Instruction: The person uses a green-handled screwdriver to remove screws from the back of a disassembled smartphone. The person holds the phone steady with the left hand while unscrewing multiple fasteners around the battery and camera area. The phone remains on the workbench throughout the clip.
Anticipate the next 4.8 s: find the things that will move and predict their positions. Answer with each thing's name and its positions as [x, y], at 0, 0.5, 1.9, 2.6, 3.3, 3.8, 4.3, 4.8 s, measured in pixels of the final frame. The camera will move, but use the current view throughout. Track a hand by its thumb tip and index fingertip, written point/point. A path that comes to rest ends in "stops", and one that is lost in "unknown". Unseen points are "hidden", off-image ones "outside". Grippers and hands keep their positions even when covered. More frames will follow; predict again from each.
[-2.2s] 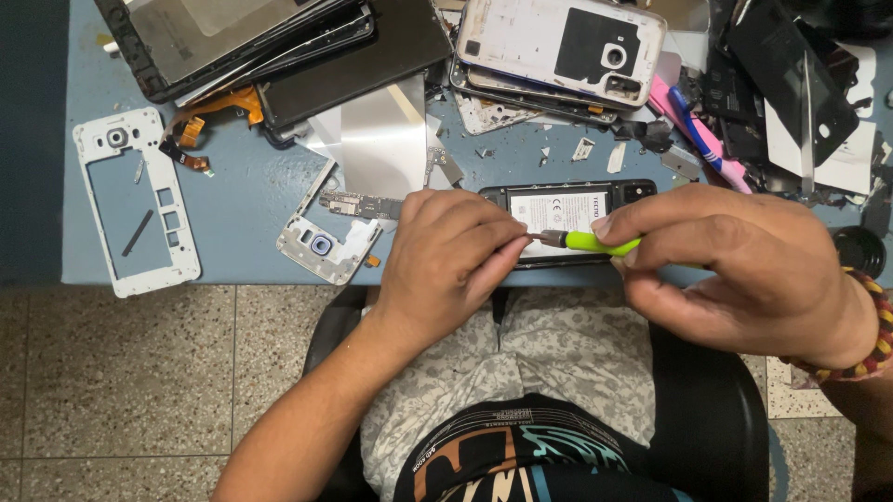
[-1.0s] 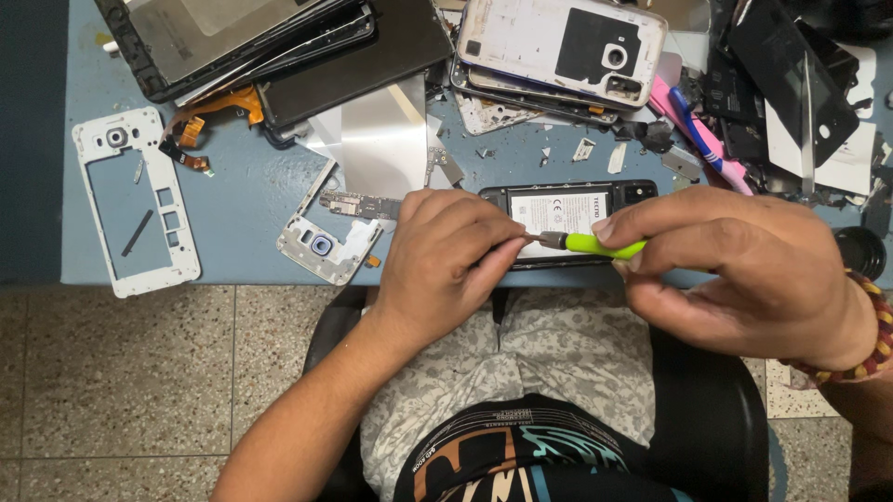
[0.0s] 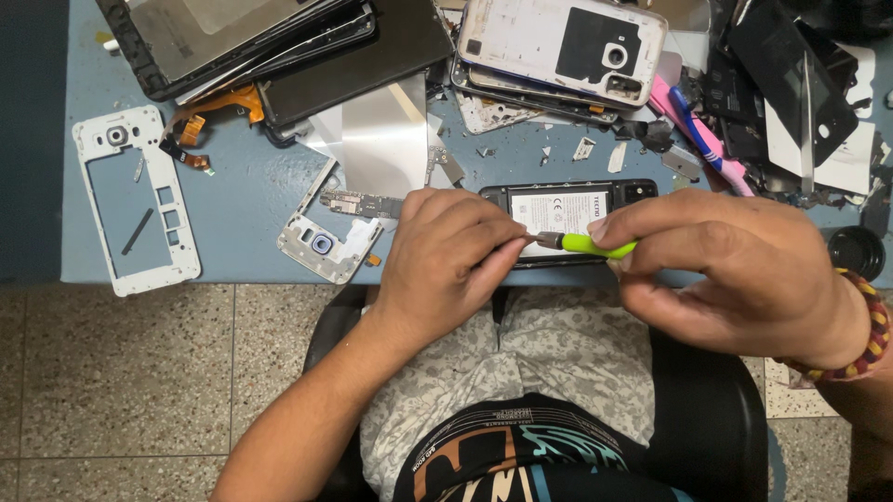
green-handled screwdriver: [611, 248] [612, 250] [734, 194] [725, 226] [738, 229] [765, 223] [752, 200] [745, 202]
left hand: [521, 246]/[517, 236] [521, 246]/[516, 236] [535, 249]/[529, 229] [532, 251]/[527, 229] [396, 328]/[413, 287] [465, 332]/[453, 296] [489, 335]/[482, 280] [493, 339]/[484, 283]
right hand: [620, 283]/[638, 255] [619, 289]/[634, 257] [736, 214]/[759, 170] [727, 254]/[744, 213] [726, 250]/[722, 227] [761, 236]/[787, 200] [749, 221]/[773, 187] [742, 221]/[759, 192]

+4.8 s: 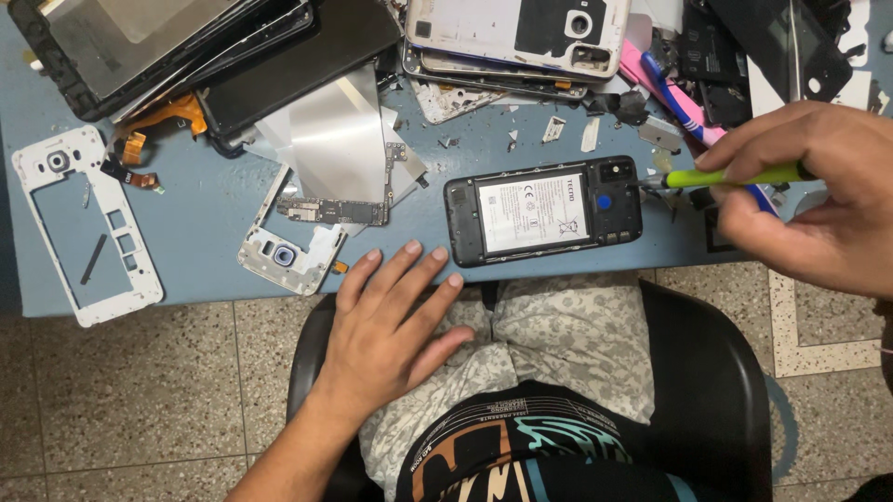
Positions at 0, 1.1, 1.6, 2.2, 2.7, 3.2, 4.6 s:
green-handled screwdriver: [723, 177] [713, 181] [710, 181] [710, 190] [681, 235] [669, 249] [657, 263]
left hand: [471, 339]/[455, 283] [504, 394]/[504, 327] [523, 447]/[556, 400] [549, 336]/[554, 315] [572, 271]/[569, 224] [558, 260]/[558, 246] [554, 262]/[555, 246]
right hand: [721, 197]/[737, 165] [715, 199]/[726, 172] [710, 202]/[722, 176] [726, 219]/[742, 193] [707, 266]/[736, 236] [693, 287]/[715, 247] [678, 317]/[689, 288]

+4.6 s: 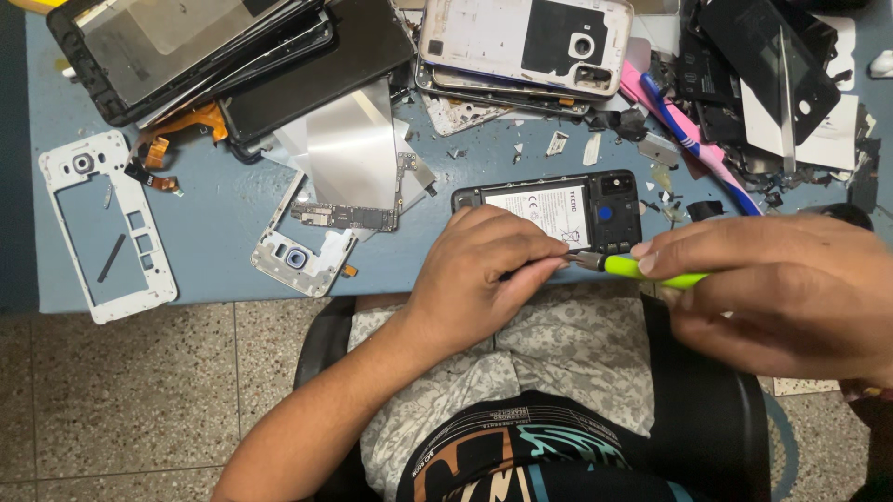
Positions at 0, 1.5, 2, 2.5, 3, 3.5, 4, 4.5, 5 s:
right hand: [677, 323]/[686, 294] [678, 329]/[688, 303] [683, 327]/[699, 316] [673, 325]/[685, 289] [680, 326]/[690, 307] [685, 329]/[694, 315] [686, 325]/[695, 314] [682, 321]/[689, 282] [687, 327]/[698, 315]

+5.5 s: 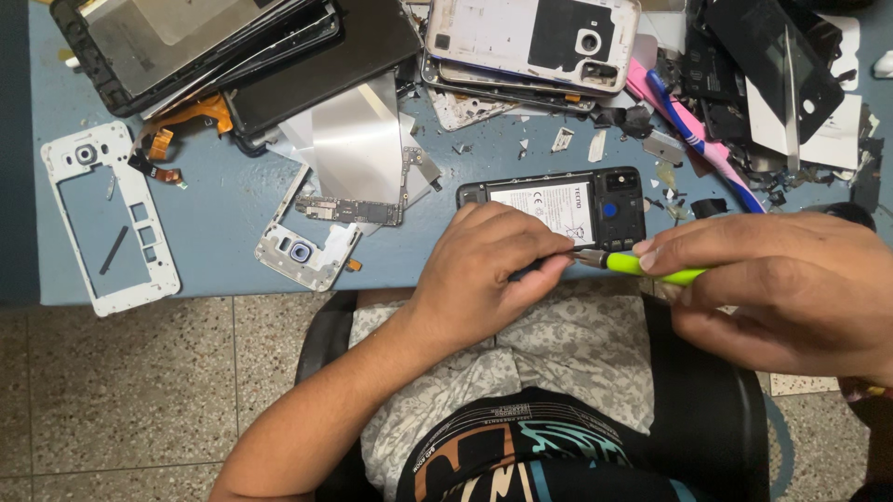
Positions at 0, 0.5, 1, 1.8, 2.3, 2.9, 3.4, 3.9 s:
green-handled screwdriver: [657, 268] [726, 227] [728, 229] [726, 245] [725, 242] [716, 240] [717, 232] [718, 231]
left hand: [564, 270]/[565, 247] [564, 268]/[570, 223] [563, 262]/[571, 227] stops
right hand: [685, 324]/[695, 311] [738, 259]/[750, 236] [737, 255]/[748, 230] [734, 275]/[740, 255] [729, 272]/[734, 247] [726, 276]/[728, 251] [704, 254]/[707, 227] [718, 259]/[726, 219]

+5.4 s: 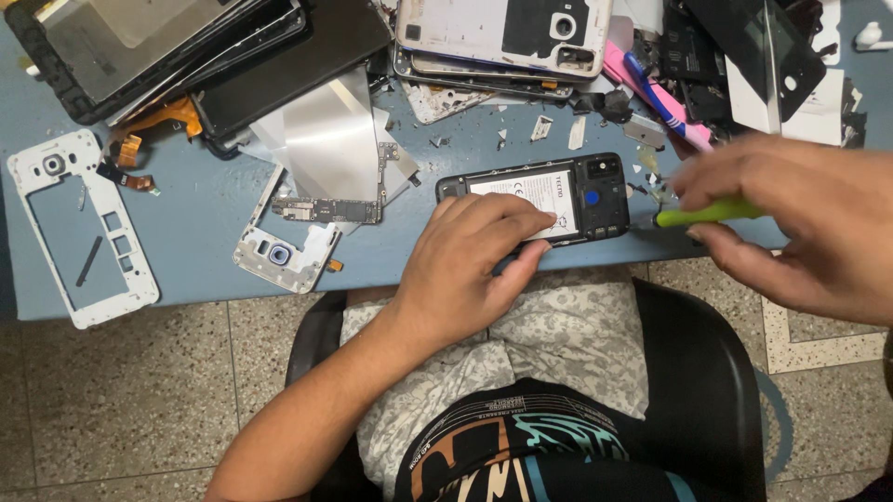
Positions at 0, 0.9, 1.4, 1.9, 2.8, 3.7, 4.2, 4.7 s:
green-handled screwdriver: [700, 213] [701, 209] [701, 212] [698, 208] [697, 207] [651, 45] [582, 11] [631, 101]
left hand: [542, 252]/[546, 222] [541, 252]/[546, 225] [540, 253]/[546, 223] [541, 253]/[547, 223] [541, 253]/[545, 223] [541, 252]/[545, 223] [536, 253]/[541, 225] [503, 224]/[500, 189]
right hand: [687, 240]/[691, 196] [688, 247]/[695, 201] [688, 240]/[698, 208] [691, 242]/[692, 193] [690, 242]/[690, 191] [641, 67]/[683, 16] [577, 32]/[602, 1] [636, 102]/[685, 69]

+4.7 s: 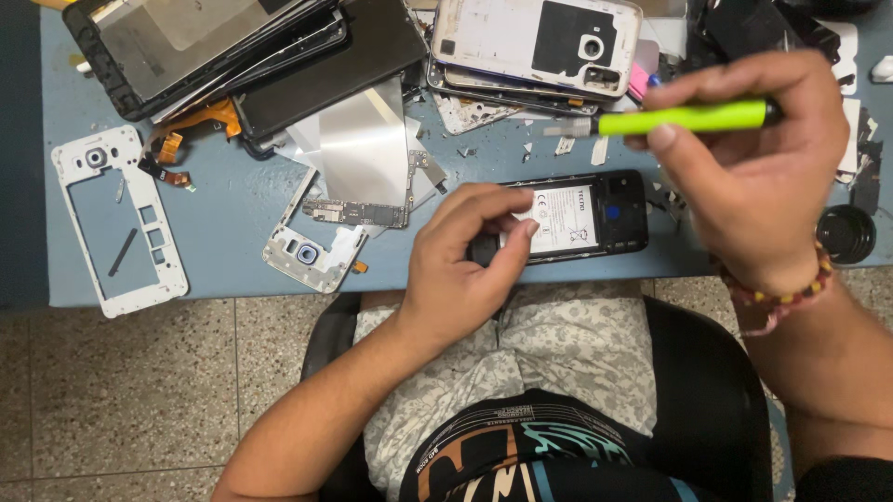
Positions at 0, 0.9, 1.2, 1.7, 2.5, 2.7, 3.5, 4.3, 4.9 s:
green-handled screwdriver: [661, 121] [663, 203] [668, 207] [671, 218] [665, 226] [659, 227] [651, 228] [667, 226] [670, 226]
left hand: [531, 233]/[531, 199] [543, 239]/[542, 210] [543, 240]/[547, 219] [537, 243]/[549, 221] [542, 245]/[550, 224] stops
right hand: [666, 122]/[716, 94] [682, 201]/[722, 168] [685, 206]/[727, 176] [682, 221]/[729, 191] [672, 238]/[720, 208] [670, 240]/[715, 211] [658, 241]/[697, 215] [675, 237]/[719, 210] [682, 237]/[724, 210]

